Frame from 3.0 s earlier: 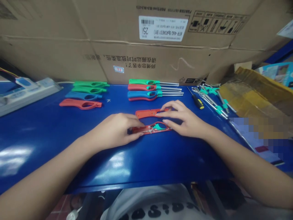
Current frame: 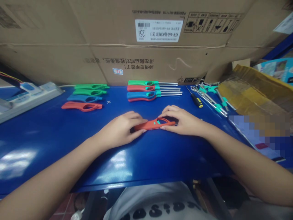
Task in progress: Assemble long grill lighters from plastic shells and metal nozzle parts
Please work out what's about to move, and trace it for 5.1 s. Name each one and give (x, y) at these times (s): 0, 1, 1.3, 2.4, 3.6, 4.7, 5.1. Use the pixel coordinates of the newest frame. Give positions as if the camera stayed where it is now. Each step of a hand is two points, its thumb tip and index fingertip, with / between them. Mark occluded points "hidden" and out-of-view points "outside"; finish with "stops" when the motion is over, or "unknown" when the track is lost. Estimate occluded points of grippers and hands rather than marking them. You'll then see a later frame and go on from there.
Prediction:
red lighter body with metal nozzle: (154, 126) (154, 127) (155, 126) (156, 120) (154, 123) (151, 121) (152, 126)
left hand: (145, 130)/(148, 125) (146, 131)/(146, 126) (144, 130)/(146, 124) (148, 127)/(149, 116) (147, 131)/(144, 125) (144, 127)/(144, 125) (146, 132)/(143, 133)
right hand: (162, 127)/(158, 120) (161, 129)/(158, 121) (161, 129)/(157, 120) (165, 119)/(168, 120) (168, 122)/(164, 121) (164, 123)/(161, 120) (166, 124)/(162, 125)

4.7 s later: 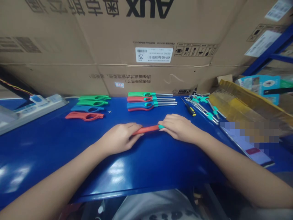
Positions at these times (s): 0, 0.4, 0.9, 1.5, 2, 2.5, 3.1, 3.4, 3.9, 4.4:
red lighter body with metal nozzle: (149, 129) (150, 133) (151, 129) (152, 134) (150, 135) (150, 134) (152, 133) (155, 134) (161, 134) (160, 135)
black and yellow screwdriver: (190, 109) (190, 109) (190, 109) (194, 99) (121, 104) (120, 104) (128, 100) (154, 102) (169, 112) (167, 114)
left hand: (142, 135)/(142, 133) (145, 139)/(141, 141) (145, 134)/(147, 124) (136, 138)/(141, 132) (142, 142)/(145, 135) (143, 142)/(146, 134) (144, 140)/(146, 133) (146, 140)/(150, 131) (153, 143)/(154, 129) (151, 138)/(152, 138)
right hand: (161, 130)/(158, 128) (163, 132)/(159, 133) (164, 129)/(167, 126) (189, 100)/(189, 98) (121, 103)/(120, 104) (118, 104)/(117, 105) (127, 97)/(126, 99) (159, 88)/(157, 96) (176, 95)/(170, 105) (173, 97)/(167, 108)

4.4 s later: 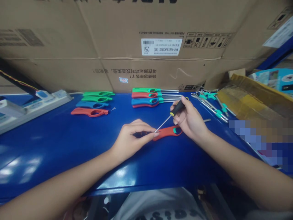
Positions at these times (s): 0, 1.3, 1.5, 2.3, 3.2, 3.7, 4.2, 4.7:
red lighter body with metal nozzle: (168, 132) (162, 135) (164, 133) (168, 132) (165, 133) (163, 134) (164, 134) (165, 133)
black and yellow screwdriver: (175, 111) (163, 119) (168, 117) (182, 104) (172, 113) (168, 115) (163, 113) (169, 118)
left hand: (158, 135)/(159, 135) (159, 141)/(157, 142) (160, 144)/(158, 144) (159, 138)/(158, 136) (156, 143)/(158, 130) (155, 142)/(159, 131) stops
right hand: (183, 93)/(174, 104) (156, 125)/(153, 98) (158, 126)/(157, 98) (168, 108)/(181, 81) (160, 120)/(166, 95) (158, 122)/(162, 99) (159, 122)/(154, 99) (159, 120)/(155, 102)

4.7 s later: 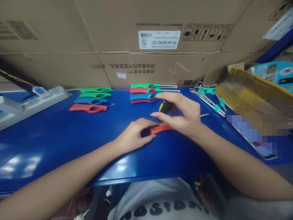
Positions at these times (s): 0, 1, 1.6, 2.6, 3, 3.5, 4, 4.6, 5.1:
black and yellow screwdriver: (165, 108) (164, 113) (160, 108) (159, 111) (160, 111) (162, 113) (158, 113) (161, 118) (158, 112)
right hand: (156, 113)/(153, 96) (155, 118)/(149, 101) (162, 110)/(152, 95) (165, 110)/(150, 101) (162, 108)/(151, 97) (161, 113)/(152, 101) (162, 113)/(147, 103) (159, 117)/(151, 106) (164, 111)/(148, 99)

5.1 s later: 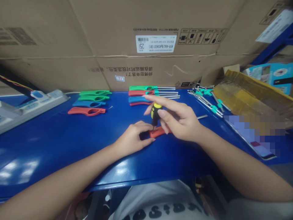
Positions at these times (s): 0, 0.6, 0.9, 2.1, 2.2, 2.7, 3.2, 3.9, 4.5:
red lighter body with metal nozzle: (161, 131) (161, 131) (162, 130) (156, 133) (156, 133) (161, 130) (148, 110) (147, 107) (146, 107)
black and yellow screwdriver: (155, 115) (159, 117) (160, 119) (162, 121) (163, 119) (208, 84) (199, 99) hidden hidden
left hand: (154, 139)/(158, 130) (154, 138)/(158, 132) (155, 138)/(159, 131) (154, 137)/(157, 131) (154, 138)/(157, 131) (148, 133)/(152, 124) (138, 113)/(138, 110) (137, 111)/(137, 106) (137, 110)/(135, 105)
right hand: (161, 114)/(146, 102) (159, 122)/(146, 107) (161, 121)/(148, 105) (153, 123)/(144, 119) (151, 124)/(145, 116) (191, 88)/(193, 83) (191, 100)/(187, 98) (188, 105)/(184, 100) (180, 105)/(176, 102)

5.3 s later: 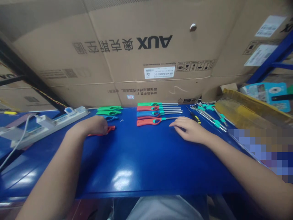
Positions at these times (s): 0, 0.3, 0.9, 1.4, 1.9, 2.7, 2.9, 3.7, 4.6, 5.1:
red plastic shell half: (103, 131) (139, 137) (159, 141) (160, 135) (160, 133) (160, 134) (160, 134) (159, 133) stops
red plastic shell half: hidden hidden (160, 145) (162, 140) (163, 137) (166, 147) (165, 148) (160, 143) (160, 141) (159, 141)
metal nozzle with teal fitting: hidden hidden hidden hidden hidden hidden hidden hidden (205, 112) (203, 102)
left hand: (106, 133)/(106, 135) (137, 144)/(137, 147) (159, 147)/(163, 139) (153, 139)/(156, 131) (153, 136)/(155, 129) (154, 138)/(155, 130) (157, 145)/(159, 135) (148, 141)/(156, 137) (153, 145)/(155, 141) (152, 146)/(152, 139)
right hand: (175, 128)/(169, 128) (164, 147)/(156, 144) (169, 146)/(168, 145) (174, 142)/(175, 143) (175, 138)/(175, 139) (173, 138)/(173, 139) (175, 140)/(171, 137) (169, 138)/(167, 137) (206, 118)/(206, 116) (207, 109)/(207, 107)

